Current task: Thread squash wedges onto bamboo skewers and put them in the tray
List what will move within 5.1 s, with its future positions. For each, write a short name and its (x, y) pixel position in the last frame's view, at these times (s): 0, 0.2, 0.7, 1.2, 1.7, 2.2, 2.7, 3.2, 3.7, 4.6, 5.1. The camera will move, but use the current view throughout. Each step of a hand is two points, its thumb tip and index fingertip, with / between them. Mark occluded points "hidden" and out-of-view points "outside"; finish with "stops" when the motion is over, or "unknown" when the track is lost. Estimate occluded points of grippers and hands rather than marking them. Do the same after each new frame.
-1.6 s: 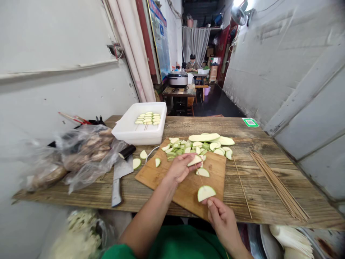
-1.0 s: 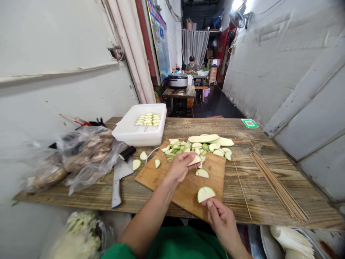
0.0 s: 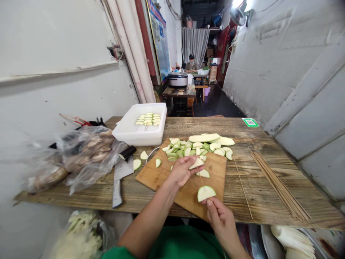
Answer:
bamboo skewer: (203, 184) (203, 184) (207, 196) (209, 194) (223, 190) (219, 193) (205, 192) (205, 192) stops
squash wedge: (206, 193) (206, 192) (206, 188) (206, 183) (222, 180) (218, 185) (205, 193) (205, 192) (205, 192) stops
squash wedge: (196, 163) (197, 164) (199, 168) (203, 173) (220, 170) (215, 174) (201, 181) (202, 181) (202, 181) stops
left hand: (198, 158)/(199, 158) (197, 158)/(199, 158) (200, 162)/(202, 163) (208, 168)/(209, 169) (201, 162)/(196, 157) (202, 156)/(202, 154) (192, 150)/(194, 150) (194, 152)/(195, 151) (195, 153)/(196, 153) (198, 157)/(200, 156) (200, 158)/(200, 157)
right hand: (207, 201)/(202, 206) (207, 201)/(202, 205) (207, 197)/(202, 199) (207, 191)/(202, 195) (222, 189)/(217, 189) (218, 193)/(213, 195) (206, 201)/(201, 205) stops

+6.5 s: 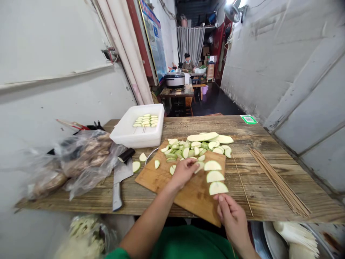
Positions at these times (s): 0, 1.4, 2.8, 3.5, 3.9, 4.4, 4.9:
bamboo skewer: (219, 194) (207, 196) (208, 196) stops
squash wedge: (218, 189) (207, 195) (209, 195) (210, 194) stops
squash wedge: (215, 176) (202, 184) (204, 184) (206, 182) stops
squash wedge: (212, 166) (197, 174) (200, 172) (202, 171) (202, 170) stops
squash wedge: (199, 167) (190, 157) (195, 158) (199, 161) (200, 161) stops
left hand: (201, 165)/(201, 163) (190, 153)/(192, 152) (196, 155)/(198, 154) (202, 158)/(203, 158) (203, 158)/(204, 157) (200, 157)/(202, 152) (200, 158)/(199, 155)
right hand: (219, 198)/(213, 199) (210, 204)/(205, 209) (210, 204)/(206, 210) (210, 203)/(206, 206) (210, 203)/(206, 207) (211, 201)/(207, 206) (213, 201)/(207, 204)

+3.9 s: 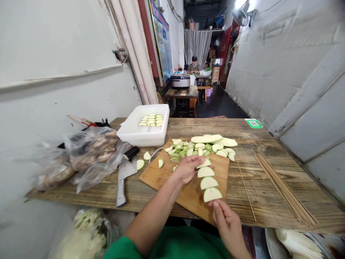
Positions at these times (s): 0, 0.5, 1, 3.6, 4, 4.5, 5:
bamboo skewer: (246, 189) (246, 189) (246, 189) (246, 189) (250, 181) (252, 185) (231, 180)
left hand: (207, 159)/(208, 159) (205, 158)/(207, 153) (205, 159)/(204, 156) (192, 161)/(192, 157) (198, 165)/(194, 160) (198, 166)/(196, 160) (197, 167)/(197, 161)

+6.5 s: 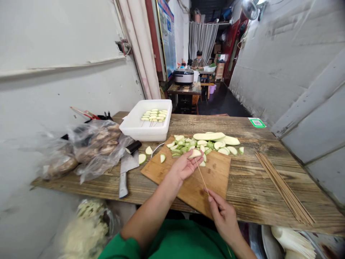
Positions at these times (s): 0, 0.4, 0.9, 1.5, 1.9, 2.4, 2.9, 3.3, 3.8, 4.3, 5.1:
bamboo skewer: (208, 192) (208, 192) (210, 192) (211, 194) (213, 200) stops
squash wedge: (195, 153) (196, 154) (197, 154) (198, 154) (200, 156) (201, 156) (200, 158) (200, 159) (201, 160) (202, 161) (203, 163)
left hand: (193, 151)/(197, 150) (194, 150)/(198, 149) (195, 150)/(199, 149) (196, 150)/(199, 149) (198, 152)/(202, 151) (199, 152)/(202, 152) (199, 155)/(202, 154) (199, 155)/(202, 155) (201, 156)/(203, 155) (202, 157)/(205, 157) (203, 158)/(207, 159)
right hand: (209, 199)/(204, 190) (209, 199)/(204, 190) (210, 198)/(204, 189) (210, 198)/(204, 189) (208, 192)/(202, 186) (204, 179)/(198, 176) (205, 177)/(197, 173) (204, 177)/(197, 173) (204, 176)/(197, 173) (204, 176)/(197, 175) (205, 176)/(198, 177)

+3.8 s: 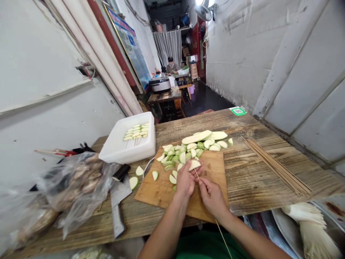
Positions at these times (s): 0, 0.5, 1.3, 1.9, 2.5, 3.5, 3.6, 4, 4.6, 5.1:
bamboo skewer: (211, 209) (211, 209) (211, 209) (211, 210) (211, 210) (211, 210) (211, 211) (208, 204) (210, 200) (212, 195)
squash wedge: (195, 165) (196, 165) (198, 167) (197, 167) (196, 166) (199, 169) (200, 169) (192, 165) (204, 171) (207, 173)
left hand: (192, 161)/(195, 159) (193, 162)/(197, 161) (195, 163)/(199, 162) (195, 163)/(198, 162) (193, 163)/(197, 162) (196, 164)/(201, 164) (197, 165)/(202, 164) (189, 162)/(194, 160) (200, 167)/(205, 166) (200, 168)/(205, 164)
right hand: (200, 182)/(193, 180) (200, 182)/(193, 182) (201, 181)/(195, 184) (200, 182)/(193, 182) (199, 183)/(191, 181) (201, 180)/(195, 182) (201, 180)/(196, 182) (198, 184)/(195, 188) (203, 177)/(198, 180) (208, 179)/(202, 180)

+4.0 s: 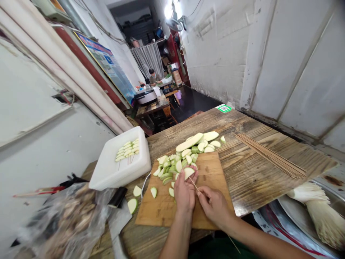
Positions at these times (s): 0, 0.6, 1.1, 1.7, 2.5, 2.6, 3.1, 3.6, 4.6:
bamboo skewer: (212, 211) (212, 206) (213, 200) (219, 195) (208, 204) (208, 205) (210, 205) (208, 202) (209, 201)
squash wedge: (189, 173) (201, 177) (205, 177) (213, 180) (203, 197) (203, 197) (205, 196) (204, 194) (205, 193)
squash wedge: hidden hidden hidden hidden (176, 169) (176, 168) (177, 169) (180, 166) (183, 164)
left hand: (185, 170)/(189, 167) (196, 173)/(202, 171) (196, 175)/(201, 169) (197, 179)/(195, 174) (175, 164)/(177, 163) (174, 164)/(177, 163) (177, 163)/(179, 162) (179, 162)/(178, 161) (181, 160)/(183, 160)
right hand: (199, 192)/(197, 196) (202, 183)/(198, 187) (206, 184)/(201, 187) (215, 188)/(209, 190) (207, 204)/(205, 212) (207, 204)/(204, 211) (208, 205)/(205, 211) (207, 203)/(206, 211) (208, 202)/(210, 212)

